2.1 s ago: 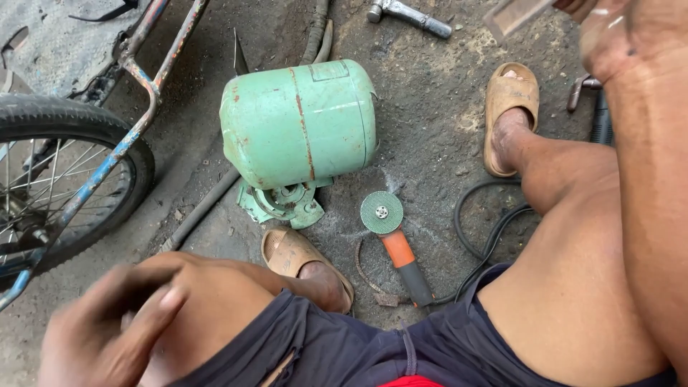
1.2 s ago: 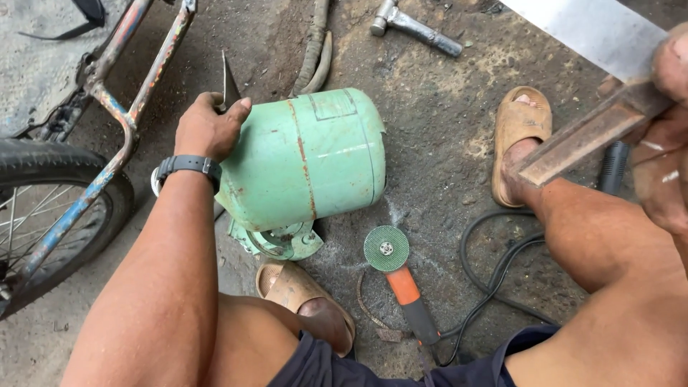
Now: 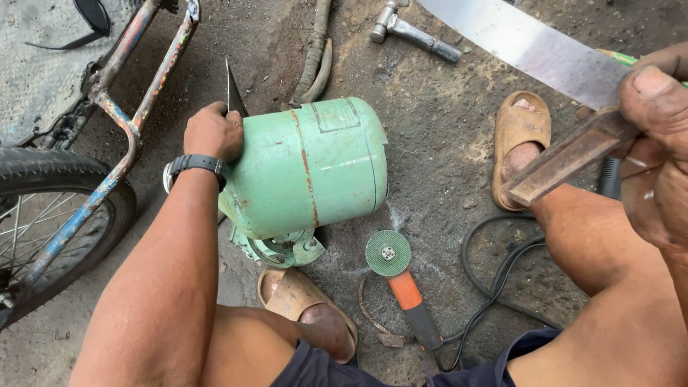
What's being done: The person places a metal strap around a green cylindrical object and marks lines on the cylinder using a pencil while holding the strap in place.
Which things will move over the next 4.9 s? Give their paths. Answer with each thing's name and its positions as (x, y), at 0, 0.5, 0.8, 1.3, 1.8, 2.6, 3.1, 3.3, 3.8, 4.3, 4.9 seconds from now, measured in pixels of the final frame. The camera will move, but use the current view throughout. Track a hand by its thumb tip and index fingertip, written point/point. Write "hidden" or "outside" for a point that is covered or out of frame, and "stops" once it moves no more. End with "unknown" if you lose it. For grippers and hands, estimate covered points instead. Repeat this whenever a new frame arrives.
green metal cylinder tank: (302, 167) (300, 177) (300, 178) (300, 178) (300, 178) (295, 167) (292, 171) (295, 168) (310, 177) (307, 171) (329, 115)
try square with flexible metal strap blade: (559, 62) (528, 62) (531, 64) (533, 66) (532, 64) (670, 39) outside outside outside (667, 24) (684, 10)
green pencil: (634, 62) (663, 88) (665, 89) (660, 87) (656, 83) outside outside outside outside outside outside
left hand: (232, 112)/(233, 118) (230, 132)/(230, 136) (231, 129)/(228, 133) (232, 128)/(229, 126) (235, 125)/(227, 115) (394, 196)/(389, 178) (389, 195)/(384, 178) (413, 189)/(408, 182) (316, 127)/(313, 126) (333, 123)/(298, 103) (319, 106)/(286, 81)
right hand: (637, 79)/(634, 90) (618, 76)/(621, 79) (615, 77)/(617, 83) (620, 79)/(620, 80) (615, 79)/(616, 78) outside outside outside outside outside outside

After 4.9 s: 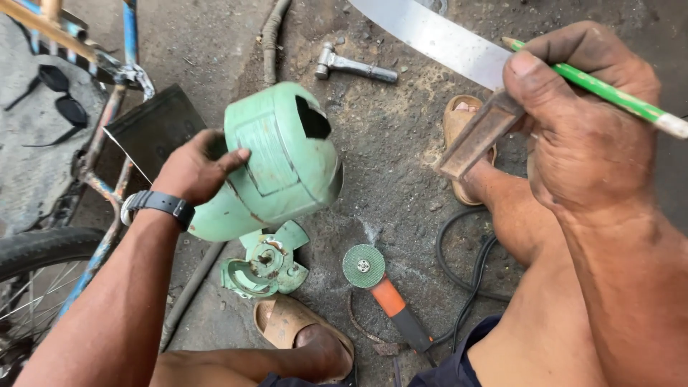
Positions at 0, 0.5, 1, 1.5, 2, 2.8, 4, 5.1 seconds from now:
green metal cylinder tank: (263, 161) (286, 158) (305, 166) (313, 147) (311, 164) (301, 163) (312, 183) (303, 159)
try square with flexible metal strap blade: (460, 52) (521, 36) (517, 25) (498, 22) (506, 37) (464, 47) (335, 177) (303, 170)
green pencil: (597, 88) (646, 90) (642, 71) (630, 69) (630, 72) (569, 71) (397, 225) (357, 216)
left hand: (251, 157)/(227, 140) (230, 128)/(244, 145) (252, 157)/(272, 168) (278, 147)/(306, 161) (235, 175)/(236, 182) (283, 185)/(273, 199) (298, 203)/(262, 201) (320, 195)/(282, 144)
right hand: (517, 58)/(526, 67) (566, 53)/(576, 66) (571, 38)/(578, 50) (550, 36)/(555, 43) (549, 48)/(565, 58) (508, 54)/(522, 58) (373, 210)/(378, 212) (335, 210)/(343, 209)

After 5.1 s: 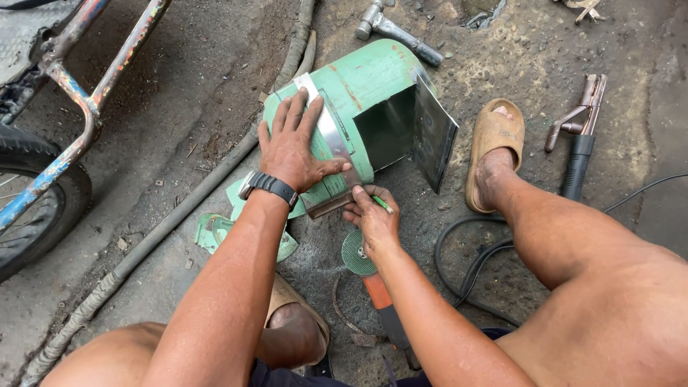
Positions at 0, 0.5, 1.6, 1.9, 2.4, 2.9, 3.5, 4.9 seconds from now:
green metal cylinder tank: (349, 120) (347, 113) (347, 109) stops
left hand: (350, 167)/(321, 98) (348, 156)/(303, 82) (346, 157)/(313, 88) stops

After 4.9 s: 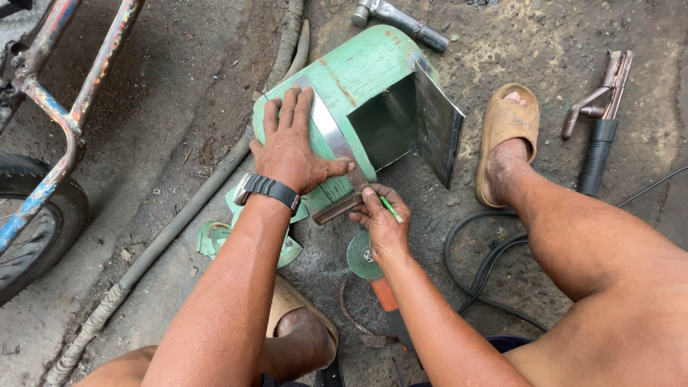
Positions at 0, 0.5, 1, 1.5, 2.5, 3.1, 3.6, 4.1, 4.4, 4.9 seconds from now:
green metal cylinder tank: (346, 113) (345, 115) (346, 116) (342, 117) (340, 117) (338, 114) (342, 118) (337, 114) (337, 109) (331, 108)
try square with flexible metal strap blade: (333, 135) (333, 137) (341, 142) (338, 140) (337, 139) (338, 139) (338, 140) (332, 132) (331, 126) (328, 122)
green pencil: (387, 205) (398, 205) (386, 93) (341, 52) (383, 147) (319, 51) (345, 54) (330, 43) (388, 148) (389, 162)
left hand: (349, 163)/(310, 90) (356, 174)/(309, 96) (359, 183)/(316, 101) (358, 186)/(316, 99) (355, 179)/(316, 95) (358, 185)/(317, 100) (357, 188)/(319, 100) (355, 179)/(315, 89) (348, 165)/(309, 80) (345, 159)/(305, 71)
right hand: (368, 190)/(368, 188) (376, 191)/(380, 189) (357, 93)/(360, 87) (318, 68)/(326, 75) (358, 148)/(354, 151) (314, 73)/(331, 86) (323, 67)/(327, 74) (311, 62)/(321, 74) (354, 147)/(357, 141) (358, 158)/(357, 154)

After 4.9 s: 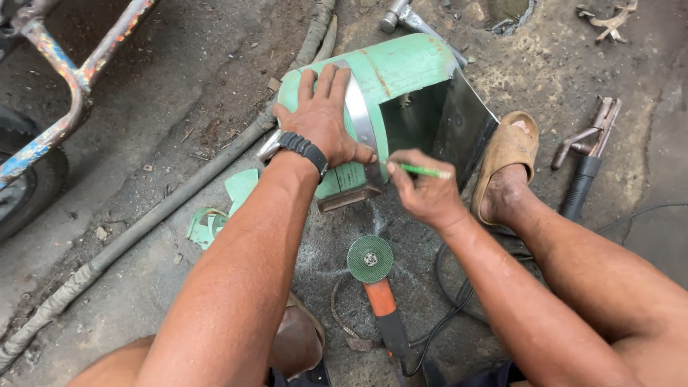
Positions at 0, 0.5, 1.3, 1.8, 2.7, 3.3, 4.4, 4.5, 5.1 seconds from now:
green metal cylinder tank: (368, 109) (366, 107) (372, 114) (374, 120) (381, 132) (384, 141) (376, 109) (374, 109) (362, 135)
try square with flexible metal strap blade: (362, 123) (360, 121) (364, 132) (364, 133) (562, 110) (507, 121) (545, 86) (537, 89) (482, 152)
green pencil: (418, 170) (415, 176) (377, 54) (420, 205) (592, 191) (557, 176) (559, 177) (556, 177) (517, 226)
left hand: (374, 161)/(346, 68) (374, 158)/(345, 64) (376, 175)/(350, 84) (376, 168)/(351, 84) (332, 142)/(285, 129) (302, 126)/(293, 136) (307, 105)/(296, 111) (307, 109)/(297, 114) (291, 155)/(282, 160)
right hand: (388, 162)/(386, 158) (390, 170)/(389, 164) (366, 79)/(373, 89) (413, 190)/(404, 182) (565, 148)/(567, 153) (516, 147)/(520, 150) (534, 141)/(537, 144) (532, 145)/(533, 150) (496, 198)/(498, 203)

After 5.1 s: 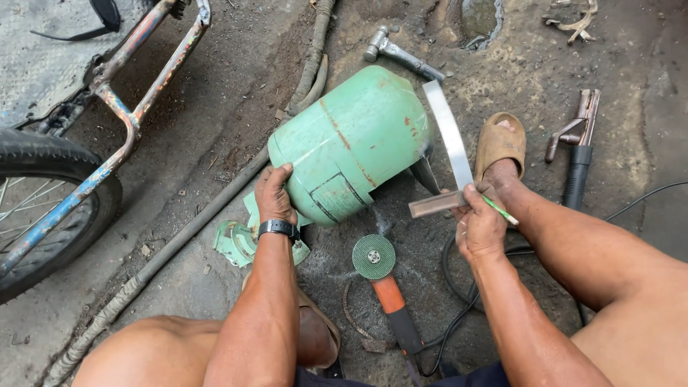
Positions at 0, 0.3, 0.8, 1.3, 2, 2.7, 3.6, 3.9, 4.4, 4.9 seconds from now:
green metal cylinder tank: (348, 143) (348, 151) (347, 167) (347, 166) (344, 153) (346, 149) stops
try square with flexible metal strap blade: (454, 145) (451, 157) (341, 186) (324, 188) (325, 174) (326, 170) stops
green pencil: (496, 207) (497, 213) (407, 256) (379, 242) (375, 224) (378, 218) stops
left hand: (290, 165)/(283, 170) (291, 180)/(285, 180) (288, 194)/(243, 179) (301, 193)/(298, 162) (337, 213)/(298, 144) (338, 207)/(299, 140) (338, 205)/(300, 141) stops
right hand: (473, 184)/(476, 188) (470, 192)/(473, 195) (380, 233)/(383, 233) (354, 228)/(362, 228) (354, 210)/(375, 210) (354, 208)/(374, 201) stops

